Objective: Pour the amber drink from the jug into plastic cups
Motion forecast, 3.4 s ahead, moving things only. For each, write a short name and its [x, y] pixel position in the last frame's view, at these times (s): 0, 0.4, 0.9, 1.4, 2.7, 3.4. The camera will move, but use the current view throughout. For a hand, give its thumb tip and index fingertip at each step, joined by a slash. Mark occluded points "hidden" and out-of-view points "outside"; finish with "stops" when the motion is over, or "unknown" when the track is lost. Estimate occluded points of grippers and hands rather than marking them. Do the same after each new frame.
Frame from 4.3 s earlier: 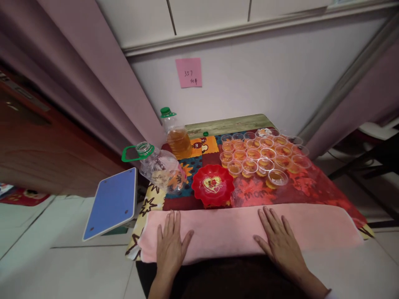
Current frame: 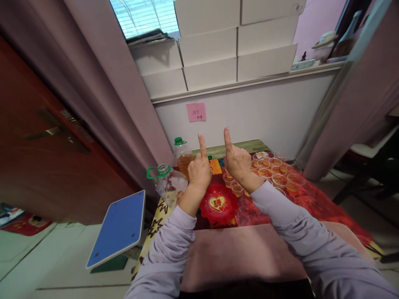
empty clear plastic jug with green handle: [171, 185] [171, 185] [171, 185] [171, 185] [175, 185] [215, 184]
left hand: [202, 164]/[199, 138] [202, 164]/[199, 138] [201, 165]/[201, 140] [207, 220]/[207, 225] [189, 197]/[160, 193] [221, 204]/[206, 187]
right hand: [231, 153]/[225, 130] [234, 155]/[228, 132] [235, 155]/[229, 133] [232, 219]/[239, 227] [242, 241]/[250, 252] [242, 239]/[249, 251]

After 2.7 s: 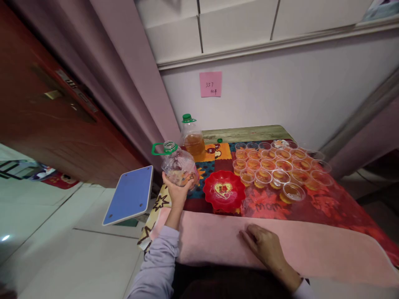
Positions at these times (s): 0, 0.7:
empty clear plastic jug with green handle: [178, 167] [224, 173]
left hand: [193, 180]/[164, 171] [226, 192]/[212, 171]

